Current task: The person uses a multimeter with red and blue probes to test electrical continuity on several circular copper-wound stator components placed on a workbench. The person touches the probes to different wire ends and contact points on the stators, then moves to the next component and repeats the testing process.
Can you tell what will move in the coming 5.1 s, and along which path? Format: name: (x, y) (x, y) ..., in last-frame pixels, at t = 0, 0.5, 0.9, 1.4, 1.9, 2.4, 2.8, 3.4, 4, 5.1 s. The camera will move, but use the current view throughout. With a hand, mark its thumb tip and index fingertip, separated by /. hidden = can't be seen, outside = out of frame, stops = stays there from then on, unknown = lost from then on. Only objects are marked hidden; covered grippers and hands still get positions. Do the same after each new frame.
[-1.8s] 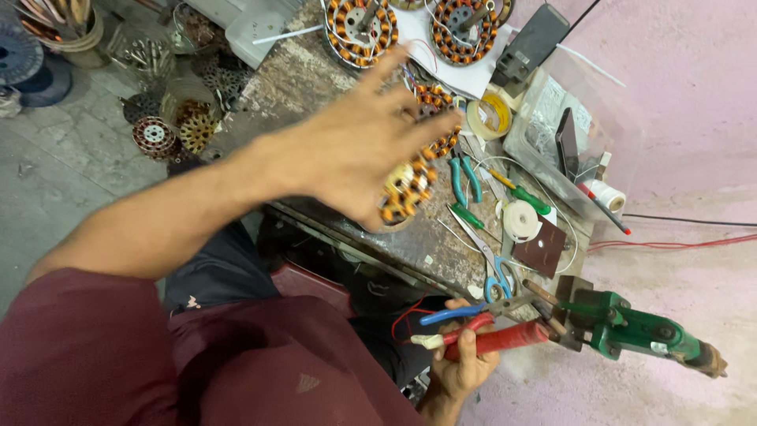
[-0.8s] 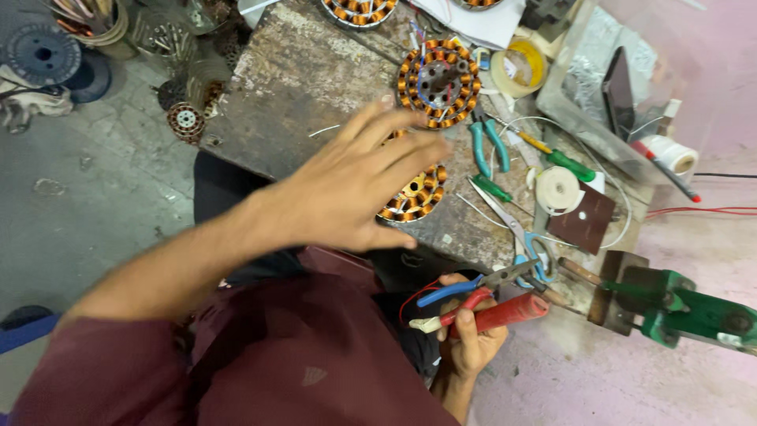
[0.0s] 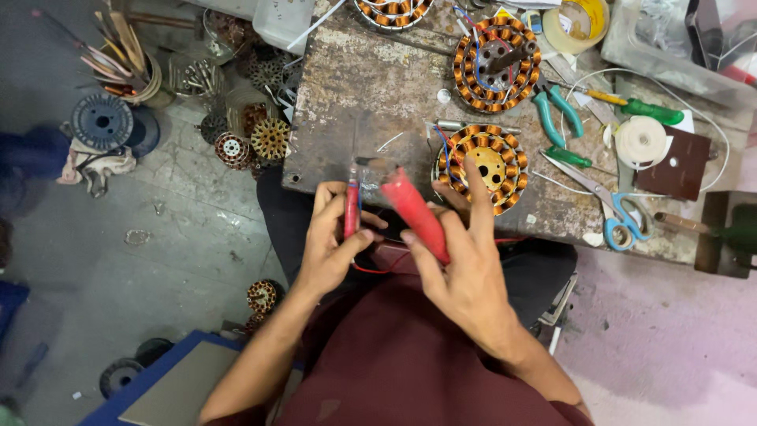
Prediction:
pliers with red and blue handles: (354, 189) (394, 156) (390, 171) (380, 178) (381, 186) (374, 186) (371, 188) (362, 167) (370, 166) (369, 167)
red-handled electrode probe: (413, 211) (437, 205) (486, 199) (520, 190) (501, 193) (492, 187) (493, 189) (615, 240) (509, 259) (510, 259)
left hand: (373, 231)/(370, 201) (411, 187)/(421, 138) (413, 218)/(422, 150) (385, 221)/(394, 192) (377, 226)/(387, 199) (369, 222)/(374, 206) (366, 224)/(364, 212) (370, 199)/(361, 205) (374, 178)/(363, 204) (372, 177)/(365, 205)
right hand: (409, 238)/(425, 211) (421, 236)/(437, 216) (435, 232)/(440, 218) (468, 221)/(461, 212) (459, 218)/(457, 185) (451, 217)/(451, 184) (451, 216)/(450, 186) (566, 257)/(582, 237) (502, 281)/(521, 247) (504, 282)/(521, 250)

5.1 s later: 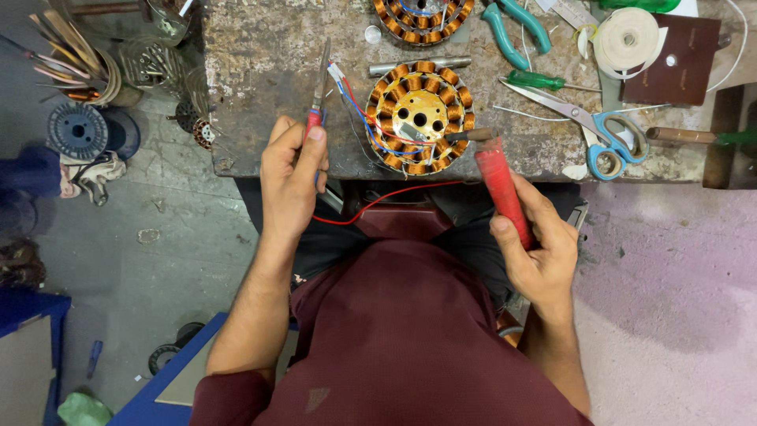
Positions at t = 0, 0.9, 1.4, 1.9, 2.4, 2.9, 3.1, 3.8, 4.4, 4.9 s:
red-handled electrode probe: (502, 189) (498, 190) (507, 197) (495, 195) (497, 195) (495, 195) (495, 196) (505, 196) (500, 199) (532, 206)
right hand: (495, 216)/(514, 177) (494, 219)/(511, 179) (499, 221)/(519, 180) (489, 219)/(510, 183) (490, 220)/(513, 180) (488, 219)/(509, 181) (487, 219)/(511, 181) (493, 221)/(518, 186) (489, 221)/(512, 183) (512, 232)/(535, 192)

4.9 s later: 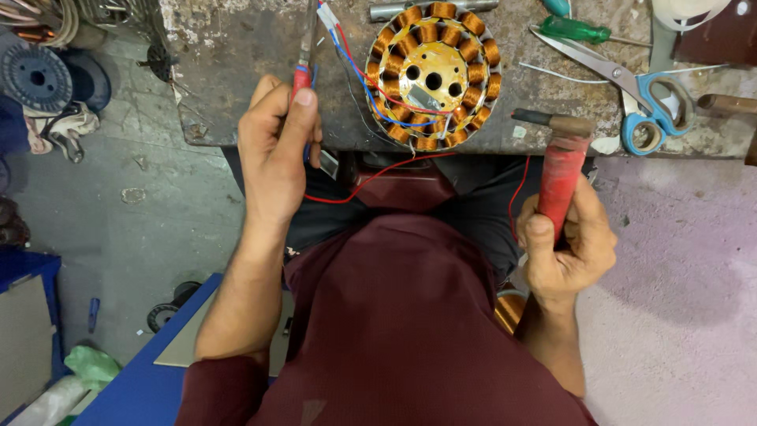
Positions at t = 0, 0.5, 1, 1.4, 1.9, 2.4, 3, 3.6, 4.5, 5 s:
pliers with red and blue handles: (302, 73) (299, 56) stops
red-handled electrode probe: (558, 182) (503, 180) (502, 180) (503, 180) (507, 179) (504, 180) (536, 192) (503, 179) (506, 179) (518, 205)
left hand: (305, 92)/(314, 133) (301, 74)/(309, 115) (299, 72)/(312, 108) (300, 71)/(310, 113) stops
right hand: (532, 212)/(564, 166) (490, 208)/(523, 166) (489, 206)/(518, 165) (491, 206)/(520, 169) (493, 206)/(524, 164) (490, 207)/(521, 166) (514, 220)/(545, 175) (489, 208)/(519, 167) (493, 206)/(523, 164) (501, 226)/(525, 187)

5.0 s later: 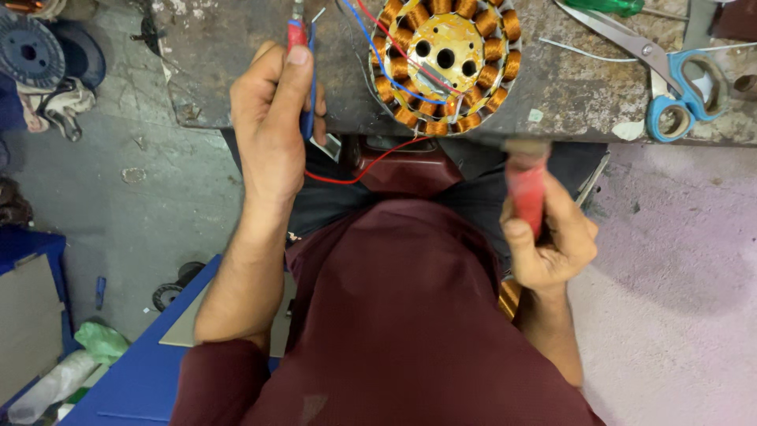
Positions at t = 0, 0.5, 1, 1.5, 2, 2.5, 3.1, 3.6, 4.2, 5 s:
pliers with red and blue handles: (298, 33) (291, 40) (289, 40) (278, 73) (285, 95) (298, 62) (292, 31) (288, 32) (300, 29) (296, 23)
red-handled electrode probe: (526, 194) (456, 200) (454, 198) (464, 212) (457, 205) (459, 201) (485, 221) (517, 212) (522, 209) (553, 256)
left hand: (299, 50)/(308, 100) (293, 52)/(303, 104) (288, 53)/(303, 105) (264, 48)/(281, 101) (276, 50)/(289, 104) (283, 50)/(298, 94) (283, 47)/(296, 98) (282, 44)/(300, 90) (294, 41)/(309, 88) (286, 36)/(306, 85)
right hand: (508, 217)/(534, 176) (458, 210)/(478, 189) (455, 212)/(477, 192) (461, 219)/(484, 201) (458, 211)/(477, 196) (459, 207)/(483, 191) (485, 216)/(512, 209) (487, 228)/(524, 192) (497, 224)/(548, 191) (501, 244)/(534, 218)

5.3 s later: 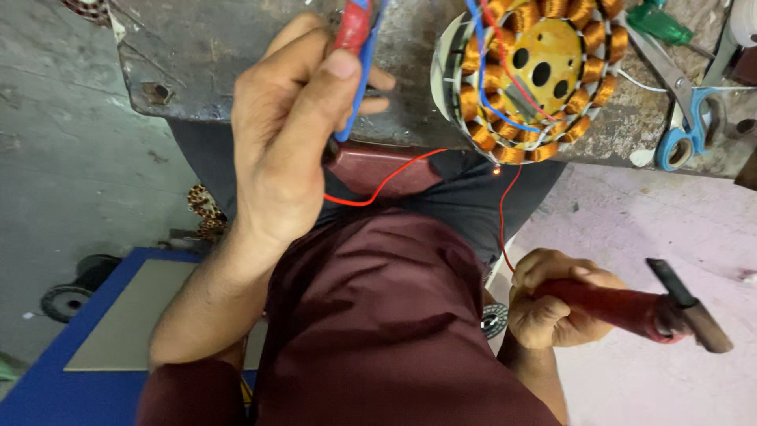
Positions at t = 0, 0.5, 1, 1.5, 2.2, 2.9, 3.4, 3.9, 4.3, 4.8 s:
pliers with red and blue handles: (356, 26) (299, 176) (570, 296) (589, 275) (589, 269) (581, 264) (585, 244) (592, 242) (585, 232) (586, 224)
red-handled electrode probe: (617, 308) (621, 315) (639, 296) (700, 292) (698, 288) (682, 280) (678, 253) (685, 253) (680, 243) (677, 236)
copper-wound stator with gold hub: (538, 71) (538, 71) (538, 71) (538, 71) (538, 71) (538, 71) (538, 71) (538, 71) (517, 49) outside
left hand: (343, 47)/(362, 111) (332, 246)/(344, 242) (547, 365)/(541, 348) (413, 158)/(446, 149) (481, 110)/(481, 88) (527, 103)/(537, 56) (673, 50)/(627, 3) (461, 237)/outside unknown
right hand: (553, 309)/(585, 271) (567, 309)/(552, 286) (548, 308)/(544, 289) (600, 298)/(603, 283) (596, 288)/(596, 281) (588, 286)/(593, 275) (590, 265)/(587, 255) (596, 264)/(596, 254) (591, 251)/(592, 245) (589, 242)/(588, 239)

